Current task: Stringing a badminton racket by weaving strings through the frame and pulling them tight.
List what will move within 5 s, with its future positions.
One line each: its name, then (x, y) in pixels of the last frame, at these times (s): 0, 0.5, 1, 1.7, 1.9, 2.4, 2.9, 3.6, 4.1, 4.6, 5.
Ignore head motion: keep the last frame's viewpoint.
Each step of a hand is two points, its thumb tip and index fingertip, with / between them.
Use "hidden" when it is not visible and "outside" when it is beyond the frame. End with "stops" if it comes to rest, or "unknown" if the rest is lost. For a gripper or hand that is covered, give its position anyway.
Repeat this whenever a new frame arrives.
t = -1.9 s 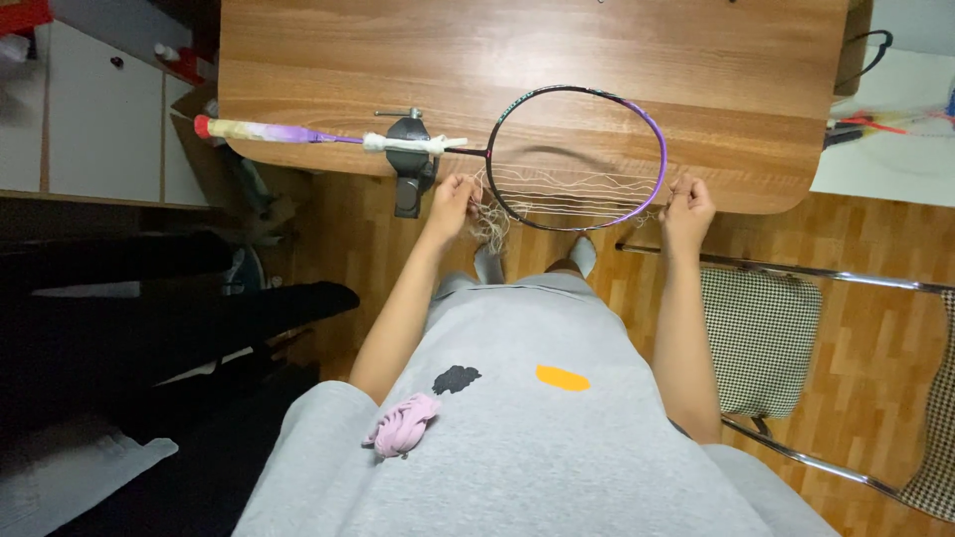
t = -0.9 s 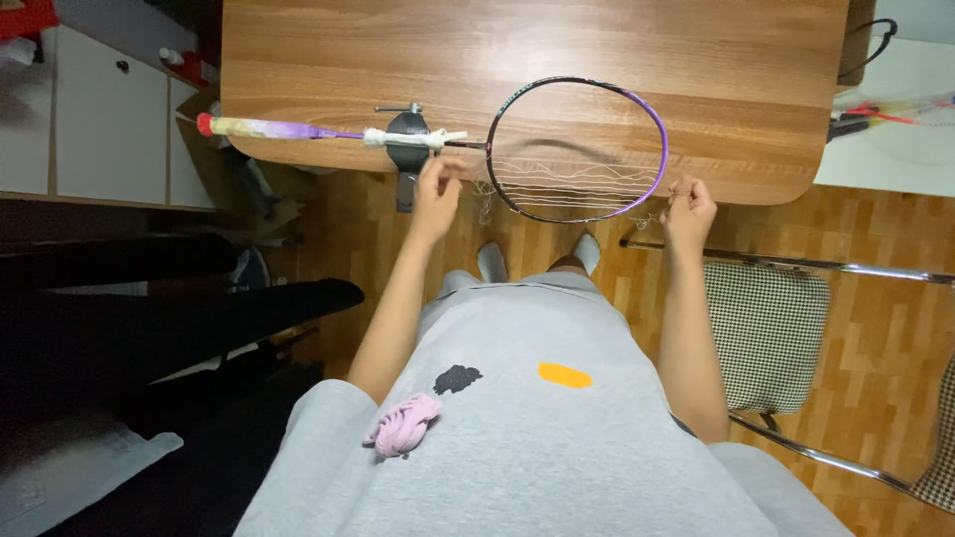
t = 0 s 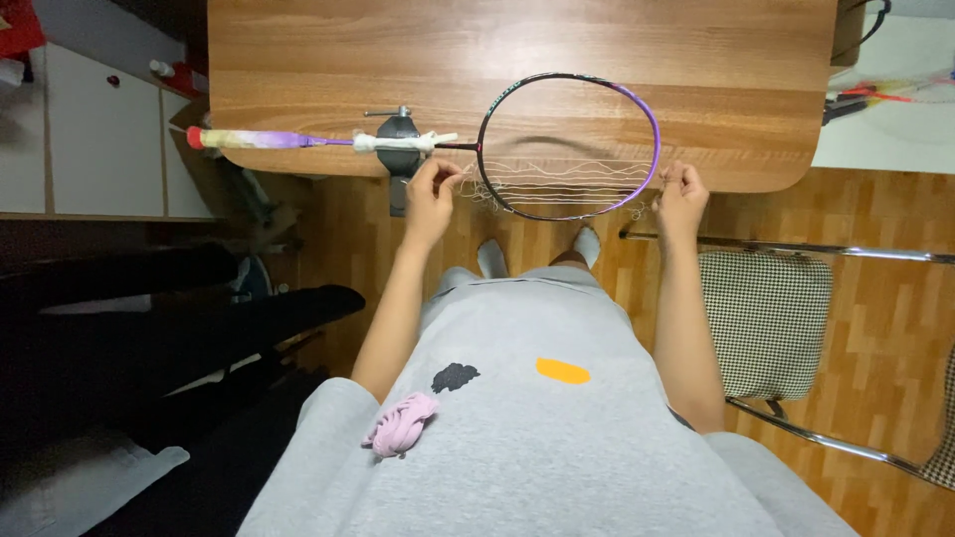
white racket string: (543, 185) (542, 187) (540, 190) (557, 190) (542, 190) (505, 193) (489, 184) (493, 180) (483, 179) (477, 177) (473, 171)
left hand: (455, 176)/(456, 173) (458, 172)/(458, 179) (473, 226)/(448, 181) (433, 268)/(435, 265) (473, 264)/(476, 263) (555, 252)/(538, 238) (601, 217)/(611, 203) (576, 181)/(583, 171) (562, 280)/(566, 276) (383, 179)/(376, 181) (380, 198)/(376, 188)
right hand: (677, 160)/(663, 177) (678, 163)/(664, 179) (683, 167)/(668, 182) (890, 293)/(893, 292) (862, 290)/(856, 286) (638, 167)/(635, 180) (696, 201)/(687, 211) (738, 217)/(734, 222) (599, 187)/(595, 193) (680, 158)/(666, 173) (671, 156)/(658, 169)

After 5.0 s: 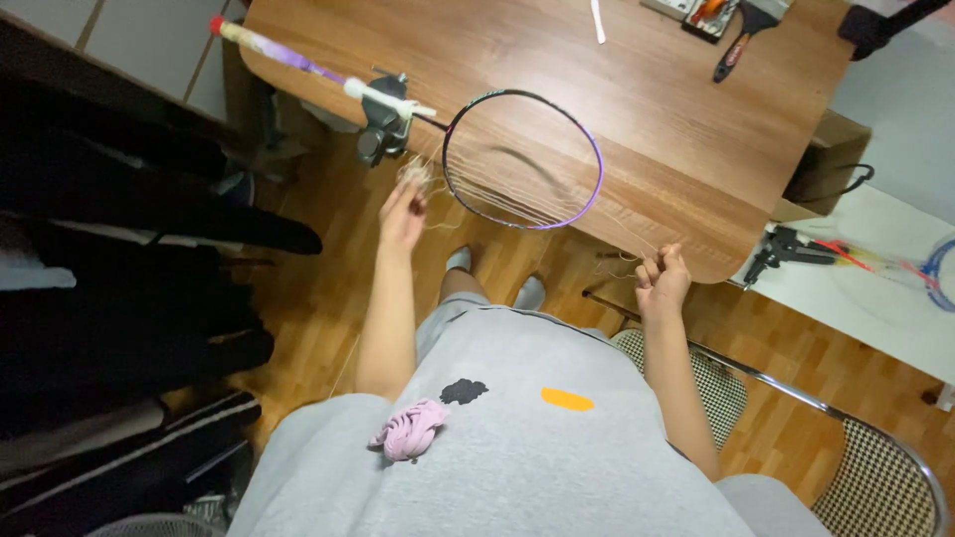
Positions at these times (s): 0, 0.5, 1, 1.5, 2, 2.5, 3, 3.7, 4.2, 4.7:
white racket string: (504, 192) (493, 196) (499, 200) (505, 201) (537, 226) (516, 206) (523, 211) (527, 220) (531, 207) (511, 206)
left hand: (411, 185)/(410, 175) (332, 357)/(336, 352) (407, 162)/(406, 149) (529, 375)/(556, 365) (476, 240)/(479, 237) (442, 161)/(439, 148) (415, 203)/(415, 192) (436, 163)/(443, 156) (524, 234)/(539, 235) (626, 280)/(636, 279)
right hand: (681, 242)/(666, 249) (677, 242)/(664, 249) (806, 357)/(799, 360) (593, 236)/(583, 246) (630, 238)/(624, 251) (851, 379)/(845, 383) (617, 236)/(609, 244) (801, 374)/(802, 361) (664, 252)/(660, 257) (772, 366)/(770, 362)

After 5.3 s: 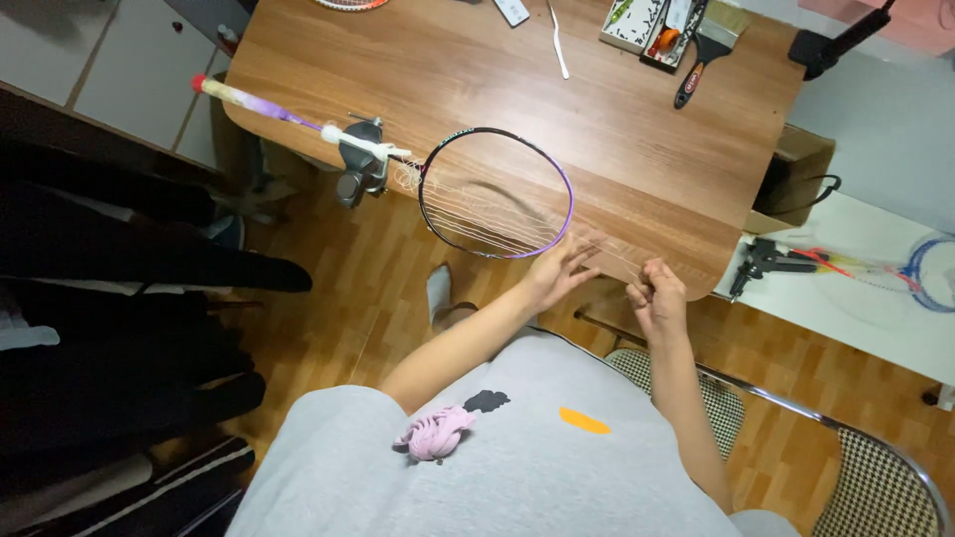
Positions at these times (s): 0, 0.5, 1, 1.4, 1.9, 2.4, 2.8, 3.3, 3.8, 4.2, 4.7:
white racket string: (492, 224) (486, 228) (489, 226) (488, 221) (490, 219) (490, 223) (484, 217) (484, 215) (493, 216) (489, 210) (476, 200)
left hand: (571, 235)/(583, 232) (564, 261)/(569, 265) (591, 298)/(595, 286) (574, 246)/(584, 244) (503, 287)/(510, 278) (415, 177)/(419, 175) (344, 272)/(343, 266) (291, 299)/(291, 299) (406, 216)/(418, 213) (420, 166)/(421, 160) (436, 201)/(437, 188)
right hand: (650, 263)/(647, 270) (605, 269)/(592, 277) (653, 242)/(656, 249) (654, 272)/(649, 277) (592, 240)/(586, 256) (592, 243)/(586, 258) (596, 227)/(590, 243) (644, 231)/(634, 244) (766, 300)/(768, 304) (593, 230)/(584, 236) (474, 236)/(485, 230)

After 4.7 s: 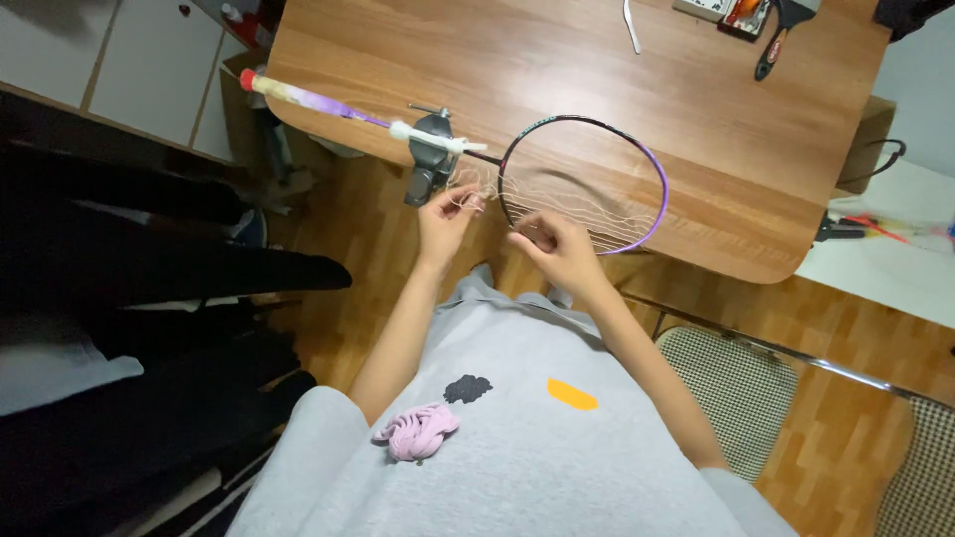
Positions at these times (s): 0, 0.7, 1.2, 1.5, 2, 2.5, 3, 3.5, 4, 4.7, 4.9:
left hand: (474, 197)/(475, 185) (506, 210)/(510, 197) (491, 209)/(498, 196) (491, 207)/(499, 197) (501, 216)/(503, 208) (492, 216)/(503, 214) (499, 211)/(504, 204) (505, 219)/(509, 210) stops
right hand: (516, 236)/(527, 229) (533, 215)/(530, 201) (518, 212)/(513, 213) (514, 217)/(511, 209) (521, 210)/(512, 208) (516, 210)/(512, 207) (518, 212)/(512, 210) stops

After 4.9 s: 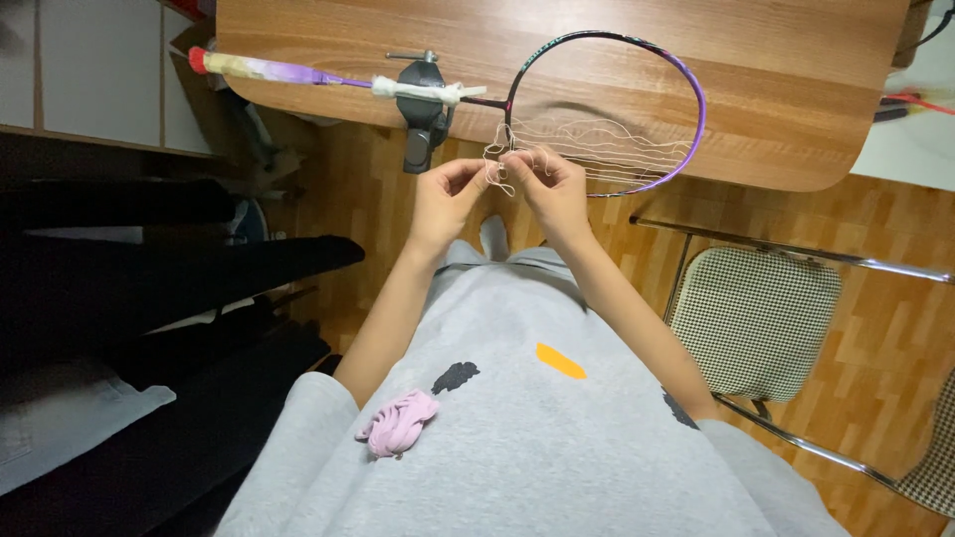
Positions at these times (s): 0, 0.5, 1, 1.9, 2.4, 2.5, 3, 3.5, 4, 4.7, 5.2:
left hand: (492, 173)/(499, 166) (490, 168)/(497, 164) (486, 166)/(493, 162) (490, 169)/(500, 167) (475, 161)/(484, 156) (487, 171)/(493, 158) (485, 169)/(483, 153) (486, 190)/(468, 134) (484, 187)/(473, 150) (489, 189)/(479, 153) (463, 185)/(467, 157)
right hand: (510, 162)/(504, 162) (515, 163)/(509, 158) (504, 176)/(508, 165) (528, 166)/(530, 170) (514, 179)/(510, 158) (503, 186)/(503, 165) (511, 178)/(506, 178) (495, 180)/(491, 189) (494, 181)/(489, 179) (496, 194)/(494, 185) (528, 187)/(527, 187)

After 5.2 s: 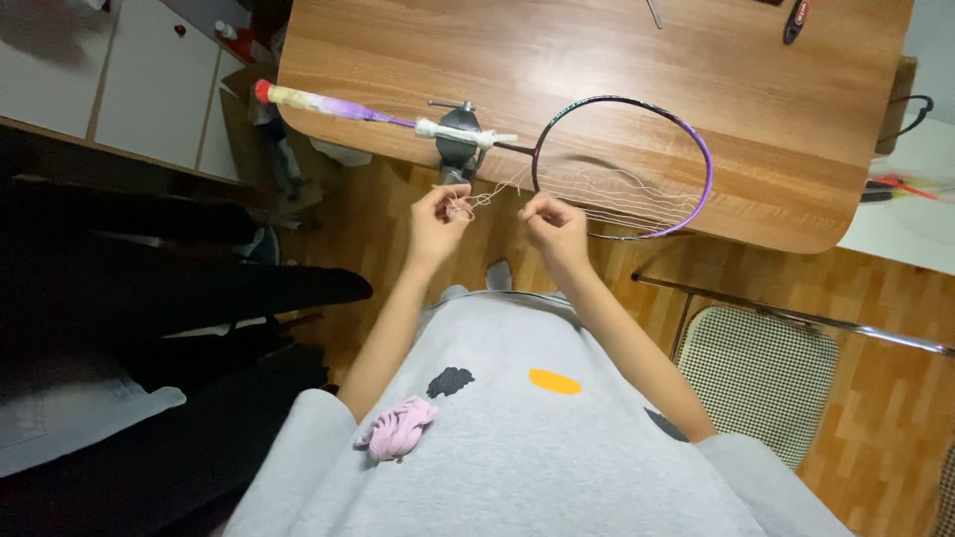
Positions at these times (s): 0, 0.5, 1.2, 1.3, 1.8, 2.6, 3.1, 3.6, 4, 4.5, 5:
white racket string: (507, 186) (507, 205) (510, 215) (510, 216) (558, 205) (525, 198) (503, 193) (521, 196) (539, 192) (568, 195) (584, 188)
left hand: (466, 213)/(471, 189) (490, 231)/(480, 206) (478, 201)/(473, 189) (468, 203)/(474, 198) (455, 220)/(456, 215) (639, 214)/(649, 218) (561, 258)/(566, 254) (455, 158)/(423, 141) (423, 176)/(430, 175) (455, 179)/(471, 190) (476, 195)/(485, 203)
right hand: (524, 220)/(523, 219) (498, 228)/(499, 225) (521, 220)/(511, 232) (520, 230)/(512, 237) (652, 210)/(651, 199) (742, 285)/(737, 293) (586, 200)/(578, 209) (633, 188)/(621, 206) (657, 190)/(645, 204) (694, 195)/(676, 207) (674, 203)/(681, 203)

